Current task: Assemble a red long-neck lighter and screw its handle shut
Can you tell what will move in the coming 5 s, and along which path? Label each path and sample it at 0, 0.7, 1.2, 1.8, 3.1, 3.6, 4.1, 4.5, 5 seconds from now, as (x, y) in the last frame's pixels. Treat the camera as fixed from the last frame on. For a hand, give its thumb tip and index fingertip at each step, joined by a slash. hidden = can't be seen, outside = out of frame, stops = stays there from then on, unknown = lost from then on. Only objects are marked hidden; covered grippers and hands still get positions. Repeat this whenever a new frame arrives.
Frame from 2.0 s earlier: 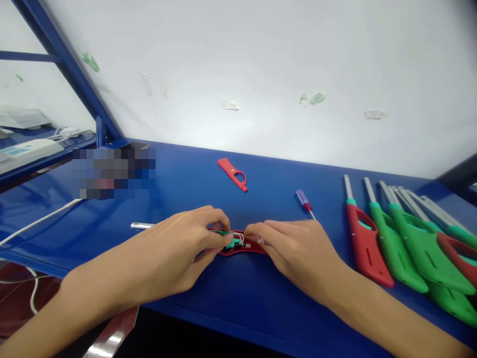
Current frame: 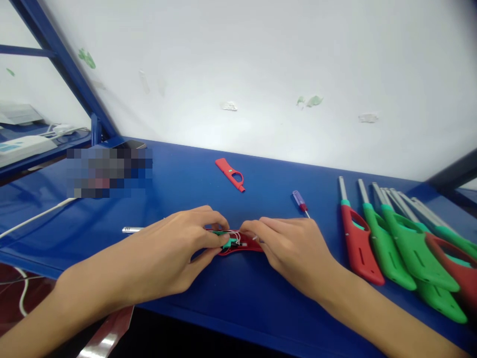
clear lighter fuel tank: (256, 239) (255, 234) (264, 231) (253, 235) hidden hidden hidden (257, 236) (258, 239)
left hand: (221, 248)/(238, 254) (218, 246)/(226, 257) (216, 247)/(232, 255) (217, 248)/(233, 257) unknown
right hand: (260, 227)/(246, 232) (259, 224)/(244, 230) (253, 226)/(241, 221) (256, 228)/(245, 230) (248, 221)/(240, 222) (247, 222)/(239, 223) (245, 223)/(238, 223) (251, 228)/(242, 228) (250, 233)/(245, 234)

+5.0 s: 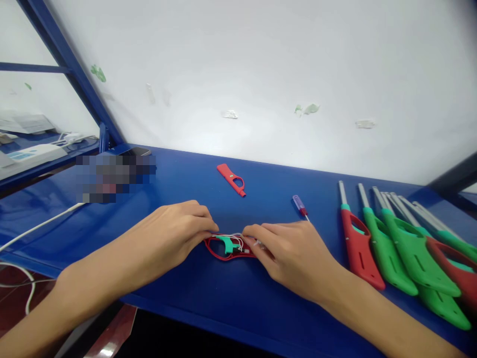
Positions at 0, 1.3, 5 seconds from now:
left hand: (207, 234)/(218, 241) (208, 235)/(207, 248) unknown
right hand: (251, 237)/(246, 238) (254, 239)/(250, 246) (252, 245)/(248, 249)

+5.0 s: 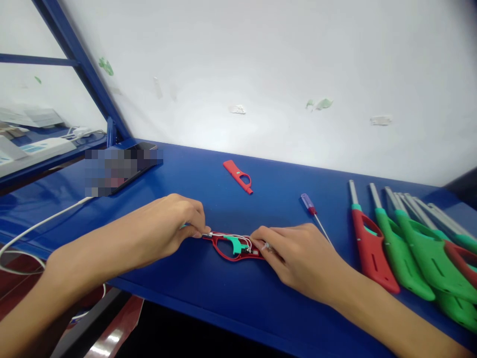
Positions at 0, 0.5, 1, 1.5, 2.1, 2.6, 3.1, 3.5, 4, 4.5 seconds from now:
clear lighter fuel tank: (268, 247) (267, 247) (266, 246) (270, 243) (273, 243) (274, 217) (268, 228) (268, 229) (263, 230) (260, 229)
right hand: (260, 242)/(256, 246) (260, 243)/(256, 247) (260, 242)/(256, 245) (261, 237)/(255, 239) (261, 237)/(251, 234) (269, 217)/(257, 201) (266, 227)/(254, 226) (266, 228)/(253, 227) stops

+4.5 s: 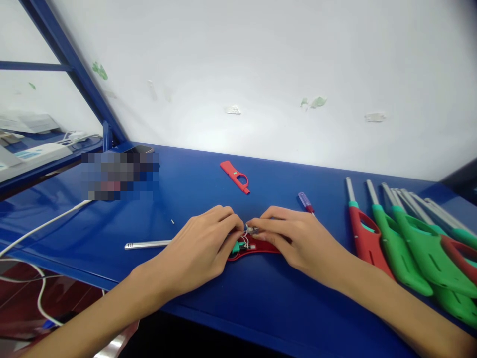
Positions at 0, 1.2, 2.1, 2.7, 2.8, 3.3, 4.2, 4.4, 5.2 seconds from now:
right hand: (264, 228)/(247, 229) (268, 232)/(249, 232) (268, 228)/(249, 227) (275, 230)/(248, 229) (274, 230)/(248, 229) (270, 229)/(249, 226) (267, 231)/(246, 225) (267, 232)/(245, 226) (264, 231)/(247, 227)

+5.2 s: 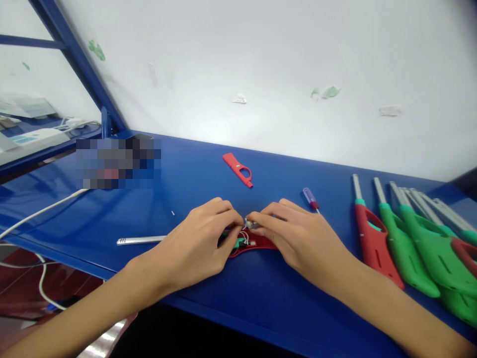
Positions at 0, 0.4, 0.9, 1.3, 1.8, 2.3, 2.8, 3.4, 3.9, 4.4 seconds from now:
red long-neck lighter body: (238, 245) (234, 239) (233, 239) (232, 240) (232, 240) (232, 241) (233, 241) (235, 237) (227, 237) (227, 237)
clear lighter fuel tank: (257, 225) (258, 226) (260, 229) (260, 233) (259, 234) (260, 234) (260, 234) (269, 231) stops
left hand: (239, 224)/(243, 232) (244, 243)/(242, 239) (242, 247)/(242, 236) (243, 247)/(240, 239) (243, 247)/(242, 238) (240, 249)/(243, 241) (242, 247)/(249, 239) (248, 243)/(254, 218) unknown
right hand: (267, 225)/(249, 221) (267, 225)/(251, 224) (265, 226)/(250, 227) (278, 229)/(250, 226) (272, 228)/(251, 233) (270, 228)/(255, 237) (271, 228)/(253, 236) (264, 232)/(254, 230) (278, 203)/(270, 204) (269, 194)/(257, 185)

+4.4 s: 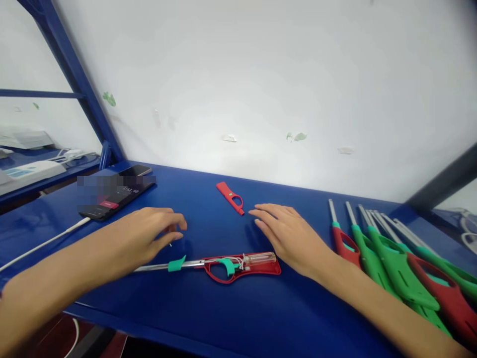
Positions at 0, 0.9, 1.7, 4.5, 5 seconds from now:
red handle cover half: (230, 198) (228, 221) (235, 220) (242, 265) (243, 265)
right hand: (259, 222)/(249, 214) (238, 221)/(235, 212) (255, 226)/(253, 224) (253, 268)/(246, 255) (253, 272)/(247, 260)

